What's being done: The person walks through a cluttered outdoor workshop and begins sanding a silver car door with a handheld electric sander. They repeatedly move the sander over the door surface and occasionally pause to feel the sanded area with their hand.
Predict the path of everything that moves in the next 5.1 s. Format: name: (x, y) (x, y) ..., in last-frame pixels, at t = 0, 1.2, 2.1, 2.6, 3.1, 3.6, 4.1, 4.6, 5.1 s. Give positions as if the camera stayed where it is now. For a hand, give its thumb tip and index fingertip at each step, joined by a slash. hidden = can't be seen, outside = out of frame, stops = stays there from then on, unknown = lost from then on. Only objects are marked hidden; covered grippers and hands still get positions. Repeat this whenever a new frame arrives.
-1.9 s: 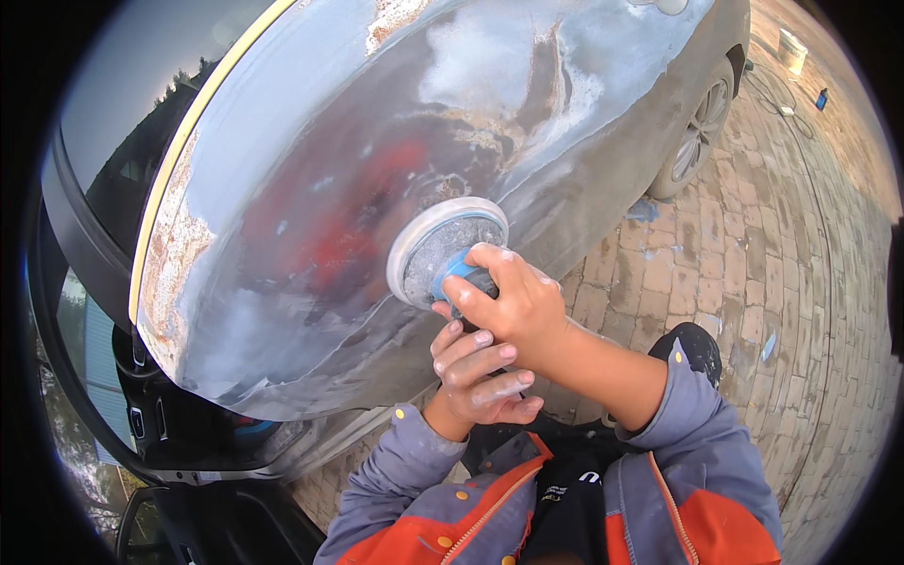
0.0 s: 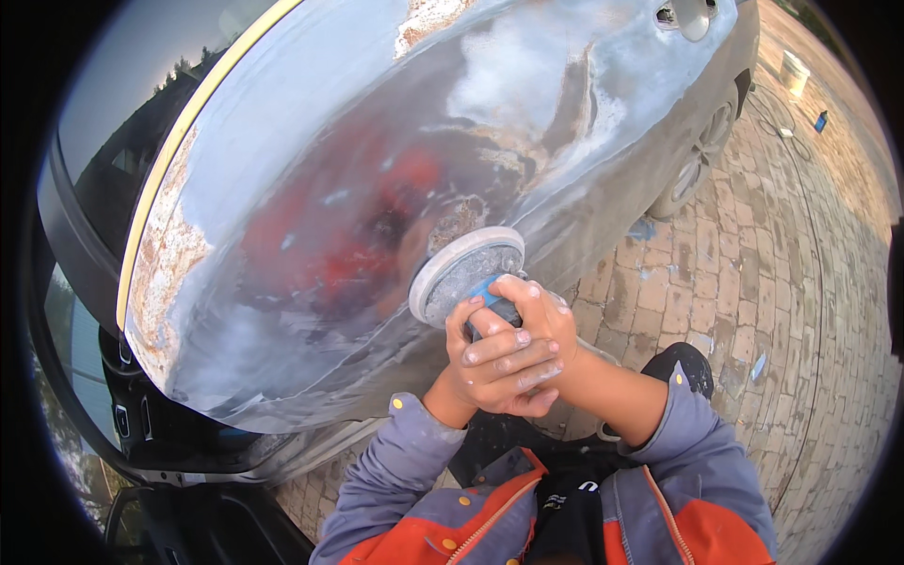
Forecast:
blue and grey orbital sander: (476, 285) (462, 182) (482, 289) (448, 321) (526, 268) (455, 328) (544, 266) (471, 293) (649, 166)
left hand: (556, 387)/(556, 362) (593, 341)/(582, 283) (559, 384)/(560, 360) (520, 405)/(518, 386) (593, 346)/(588, 337) (517, 400)/(509, 397) (602, 335)/(588, 332) (471, 325)/(457, 308) (145, 164)/(119, 117)
right hand: (476, 327)/(474, 308) (470, 251)/(485, 187) (485, 324)/(485, 309) (447, 360)/(448, 345) (533, 286)/(539, 274) (450, 364)/(449, 359) (555, 280)/(564, 265) (475, 321)/(481, 309) (636, 169)/(660, 168)

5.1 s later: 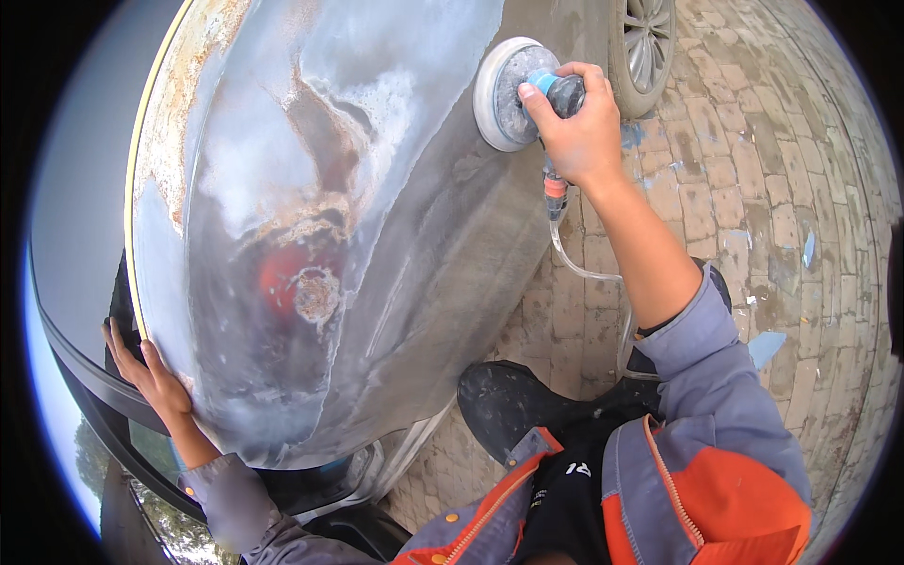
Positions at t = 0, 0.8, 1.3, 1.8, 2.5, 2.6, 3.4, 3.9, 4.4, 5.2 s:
blue and grey orbital sander: (533, 89) (392, 183) (342, 238) (306, 258) (294, 206) (272, 194) (271, 143) (358, 257) (366, 306) (386, 308)
left hand: (141, 341)/(110, 321) (147, 349)/(117, 317) (157, 343)/(125, 311) (162, 334)/(126, 308) (166, 329)/(128, 308) unknown
right hand: (514, 103)/(551, 83) (403, 213)/(398, 168) (355, 267)/(329, 226) (323, 278)/(292, 243) (301, 221)/(270, 170) (294, 219)/(265, 169) (294, 175)/(271, 118) (375, 285)/(353, 250) (381, 329)/(362, 315) (403, 333)/(378, 322)

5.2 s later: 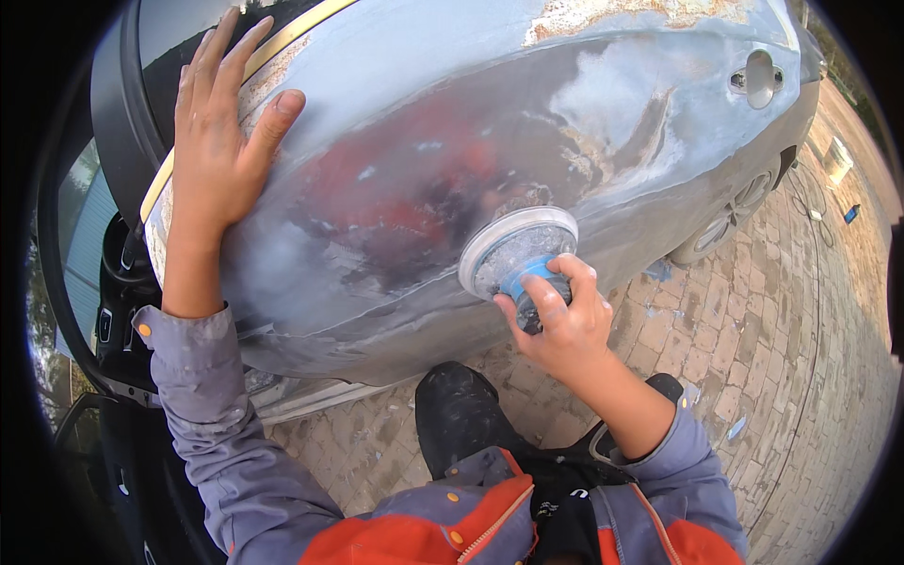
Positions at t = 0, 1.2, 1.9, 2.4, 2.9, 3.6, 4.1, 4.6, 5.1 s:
blue and grey orbital sander: (525, 268) (612, 384) (610, 390) (597, 387) (596, 386) (598, 386) (623, 341) (533, 260) (531, 248)
left hand: (297, 98)/(270, 21) (396, 241)/(304, 227) (593, 222)/(601, 155) (640, 159)/(643, 77) (556, 230)/(561, 156) (515, 286)/(504, 237) (565, 349)/(546, 294) (536, 312)/(567, 283) (523, 299)/(577, 268)
right hand: (506, 297)/(526, 275) (613, 366)/(625, 361) (610, 378)/(625, 370) (600, 380)/(617, 373) (598, 377)/(615, 370) (598, 381)/(616, 370) (620, 358)/(642, 331) (518, 284)/(547, 260) (521, 280)/(547, 248)

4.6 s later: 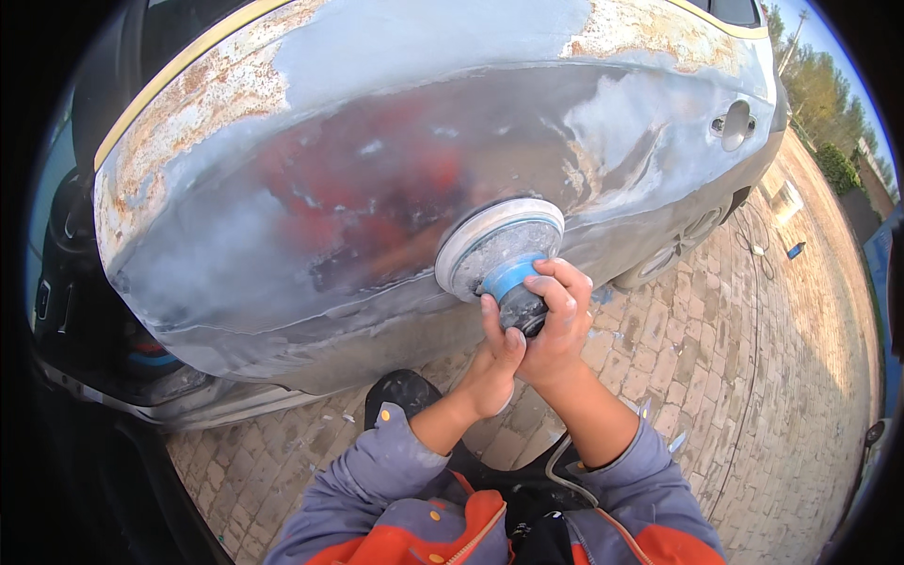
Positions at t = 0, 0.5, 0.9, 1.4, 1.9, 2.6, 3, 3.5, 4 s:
blue and grey orbital sander: (508, 270) (511, 257) (509, 264) (524, 219) (513, 247) (517, 257) (528, 195) (518, 242) (505, 282)
left hand: (509, 323)/(532, 297) (503, 307)/(548, 282) (491, 317)/(537, 289) (498, 266)/(560, 240) (498, 293)/(553, 273) (503, 305)/(555, 284) (518, 232)/(589, 227) (503, 289)/(561, 270) (490, 331)/(537, 307)
right hand: (492, 293)/(532, 269) (496, 290)/(534, 257) (494, 296)/(530, 269) (500, 254)/(551, 213) (497, 279)/(538, 245) (505, 287)/(541, 256) (519, 234)/(560, 182) (496, 274)/(543, 239) (494, 312)/(523, 286)

